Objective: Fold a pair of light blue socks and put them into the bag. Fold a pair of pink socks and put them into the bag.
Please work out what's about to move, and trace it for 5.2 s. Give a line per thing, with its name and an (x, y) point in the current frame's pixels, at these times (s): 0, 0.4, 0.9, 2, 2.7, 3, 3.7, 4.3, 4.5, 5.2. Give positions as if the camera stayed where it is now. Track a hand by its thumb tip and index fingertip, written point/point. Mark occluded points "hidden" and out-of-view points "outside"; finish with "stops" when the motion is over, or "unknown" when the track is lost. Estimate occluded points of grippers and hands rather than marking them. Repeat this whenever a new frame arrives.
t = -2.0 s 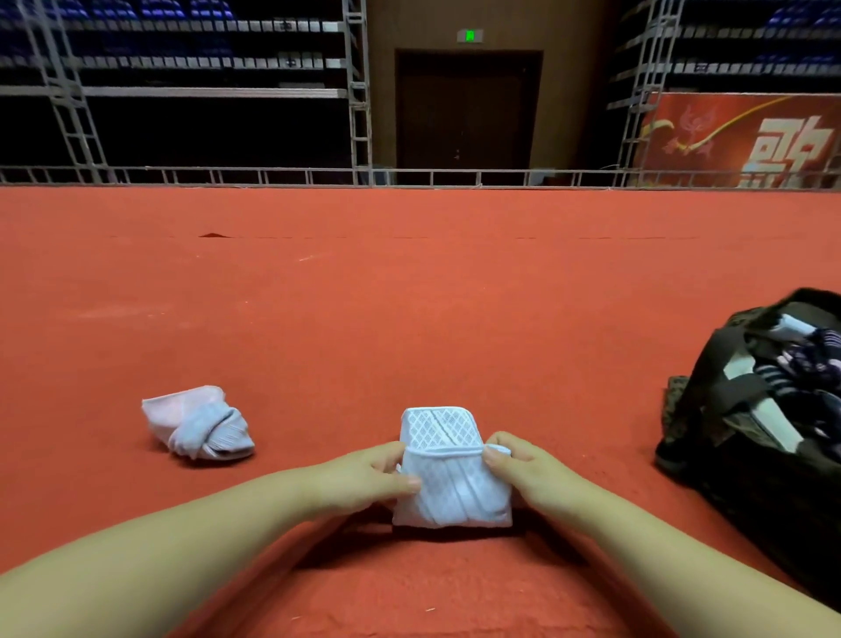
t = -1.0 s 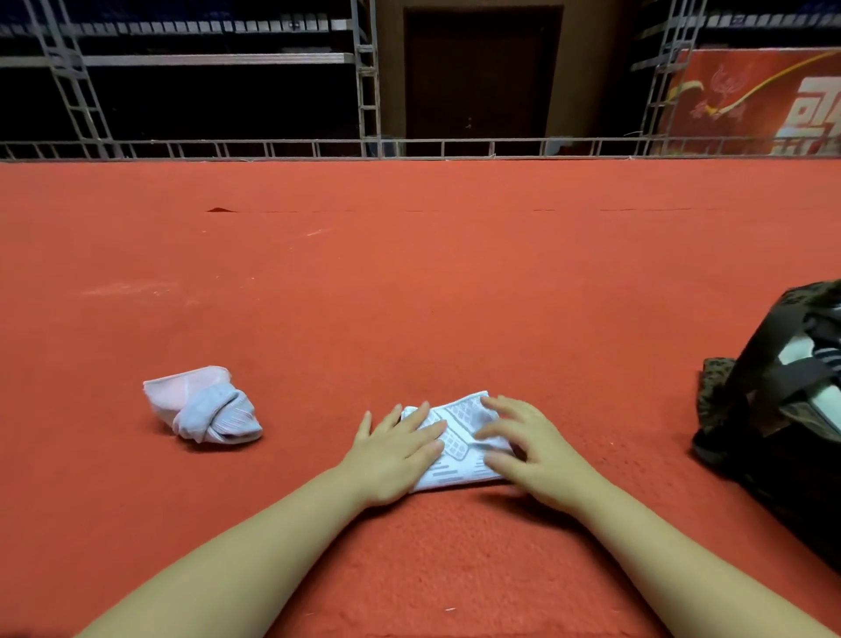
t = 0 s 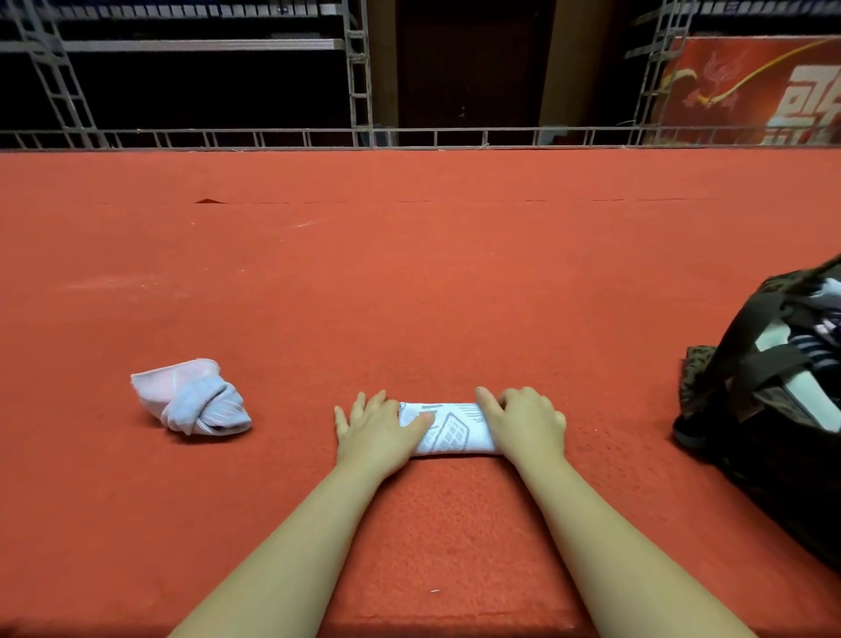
light blue patterned socks: (451, 430) (512, 403) outside outside outside outside hidden hidden hidden hidden
pale pink socks with blue lining: (192, 399) (192, 399) (192, 399) (192, 399) (192, 399) (192, 399) (192, 399) (203, 398) (270, 412) (390, 376)
left hand: (428, 412)/(401, 407) (484, 376)/(478, 367) outside outside outside outside (294, 392)/(301, 387) (245, 387)/(220, 372) (283, 389)/(272, 376) (308, 345)/(310, 362)
right hand: (480, 388)/(498, 405) (539, 381)/(548, 383) outside outside outside outside (337, 390)/(353, 371) (315, 411)/(325, 395) (334, 396)/(335, 390) (440, 349)/(450, 373)

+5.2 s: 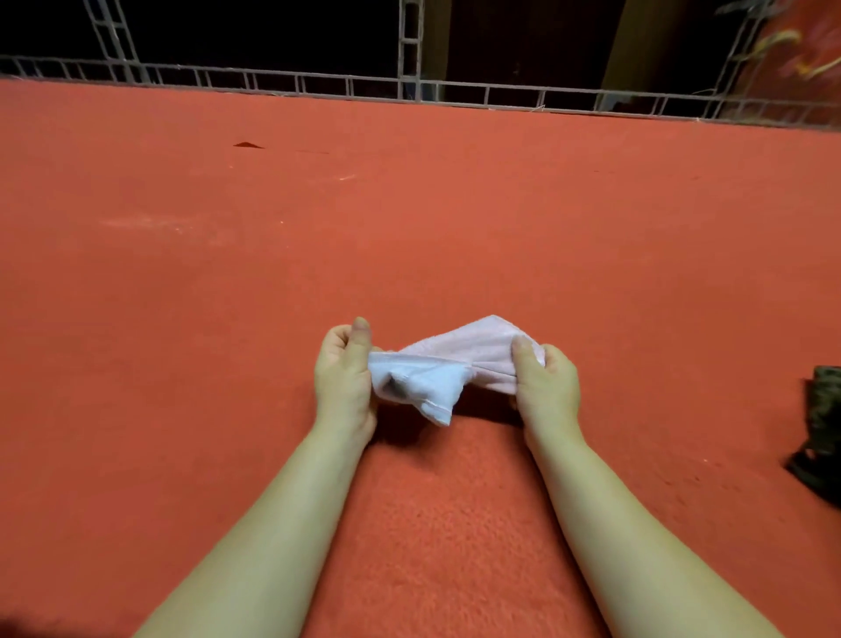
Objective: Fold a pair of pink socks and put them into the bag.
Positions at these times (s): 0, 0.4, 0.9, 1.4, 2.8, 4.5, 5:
pale pink socks with blue lining: (453, 364) (447, 389) (463, 382) (469, 420) (475, 428) (558, 215) (528, 361)
left hand: (360, 318)/(362, 338) (371, 323)/(384, 347) (416, 336)/(411, 345) (456, 390)/(443, 389) (432, 339)/(435, 353) (496, 135)/(521, 120) unknown
right hand: (517, 339)/(525, 368) (497, 355)/(517, 349) (466, 340)/(462, 374) (479, 345)/(430, 381) (479, 359)/(456, 353) (586, 146)/(609, 134) unknown

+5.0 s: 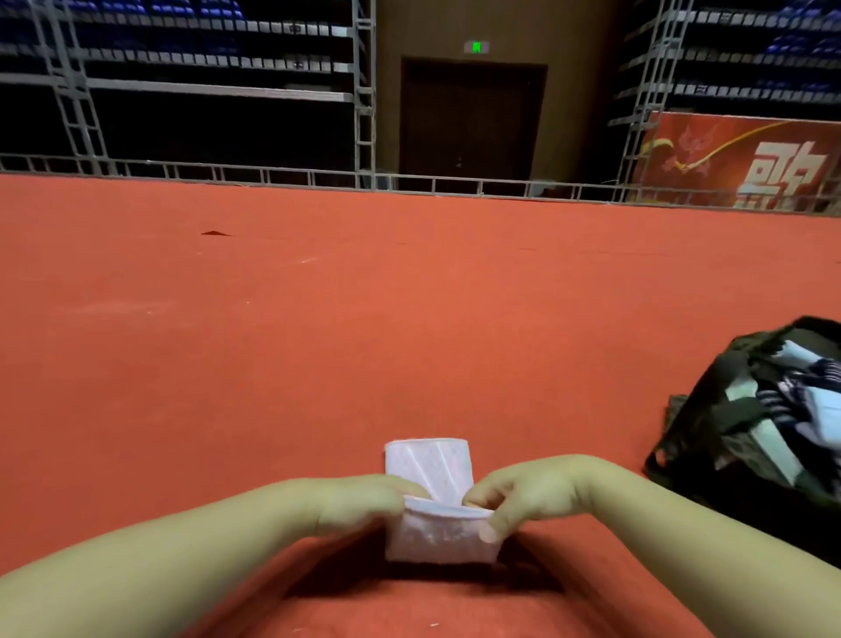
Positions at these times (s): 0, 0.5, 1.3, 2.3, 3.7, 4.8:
pale pink socks with blue lining: (436, 400) (432, 484) (428, 483) (438, 496) outside (819, 363)

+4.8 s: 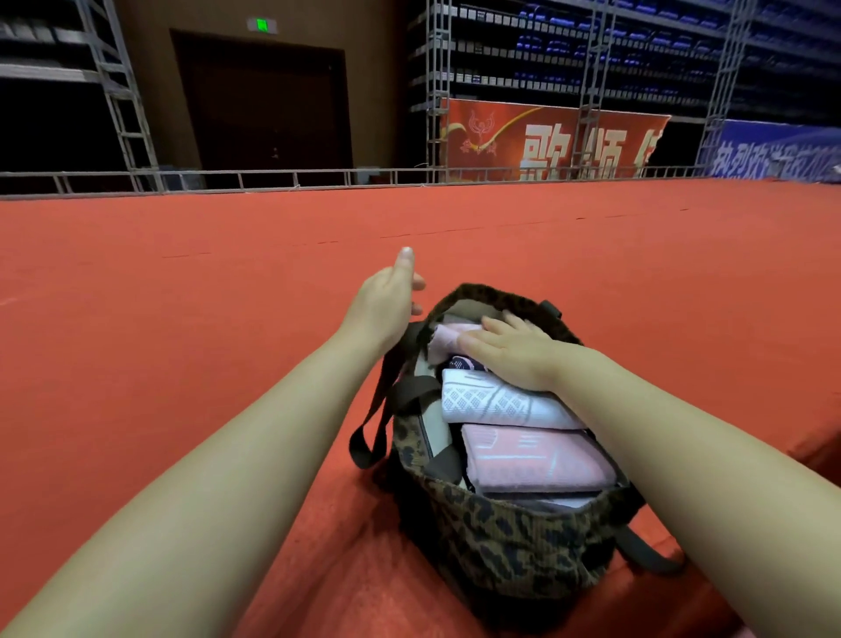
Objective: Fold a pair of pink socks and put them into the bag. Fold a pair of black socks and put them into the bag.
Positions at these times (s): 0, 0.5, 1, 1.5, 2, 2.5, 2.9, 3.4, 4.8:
black patterned socks with purple lining: hidden hidden hidden outside outside outside outside outside (35, 593)
left hand: (404, 250)/(425, 284) (345, 356)/(371, 371) outside outside outside outside outside outside (18, 551)/(84, 540)
right hand: (461, 341)/(453, 334) (399, 357)/(403, 324) outside outside outside outside outside outside (53, 555)/(140, 513)

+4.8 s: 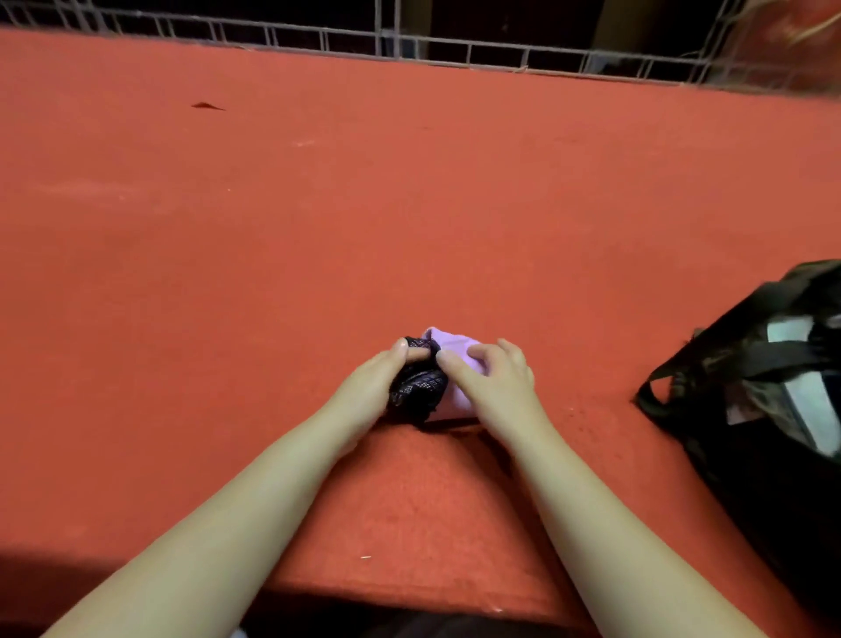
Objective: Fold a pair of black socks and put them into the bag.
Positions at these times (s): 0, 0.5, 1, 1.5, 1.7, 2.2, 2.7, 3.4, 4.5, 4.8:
black patterned socks with purple lining: (436, 378) (397, 325) (394, 317) (386, 327) (389, 350) (396, 345) (394, 349) (417, 316) (397, 335) (375, 334)
left hand: (416, 342)/(444, 352) (357, 279)/(382, 306) (307, 261)/(345, 275) (410, 366)/(410, 326) (397, 345)/(385, 337) (401, 340)/(391, 315) (401, 329)/(377, 315) (390, 311)/(385, 332) (347, 286)/(348, 294) (383, 270)/(376, 318)
right hand: (433, 355)/(461, 348) (452, 307)/(444, 317) (470, 307)/(466, 318) (417, 312)/(412, 312) (409, 329)/(405, 326) (409, 303)/(416, 325) (392, 328)/(385, 327) (458, 300)/(454, 314) (454, 305)/(463, 298) (386, 299)/(376, 281)

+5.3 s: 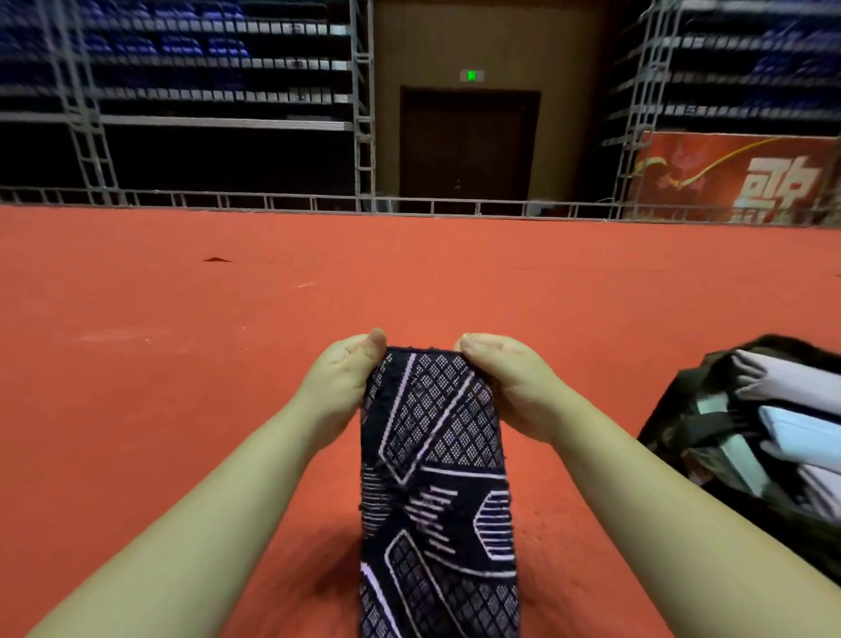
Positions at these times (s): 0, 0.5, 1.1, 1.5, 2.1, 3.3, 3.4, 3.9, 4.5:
black patterned socks with purple lining: (436, 497) (471, 467) (433, 408) (410, 425) (399, 499) (396, 478) (397, 476) (421, 490) (415, 512)
left hand: (388, 321)/(389, 364) (390, 353)/(384, 369) (407, 330)/(381, 310) (382, 451)/(383, 426) (356, 482)/(352, 485) (397, 544)/(400, 471) (383, 513)/(396, 469) (370, 479)/(357, 493) (407, 499)/(388, 484)
right hand: (446, 348)/(452, 373) (466, 347)/(503, 384) (463, 318)/(489, 310) (448, 428)/(440, 416) (418, 474)/(430, 465) (435, 494)/(428, 473) (427, 499)/(427, 471) (455, 461)/(463, 469) (428, 474)/(452, 476)

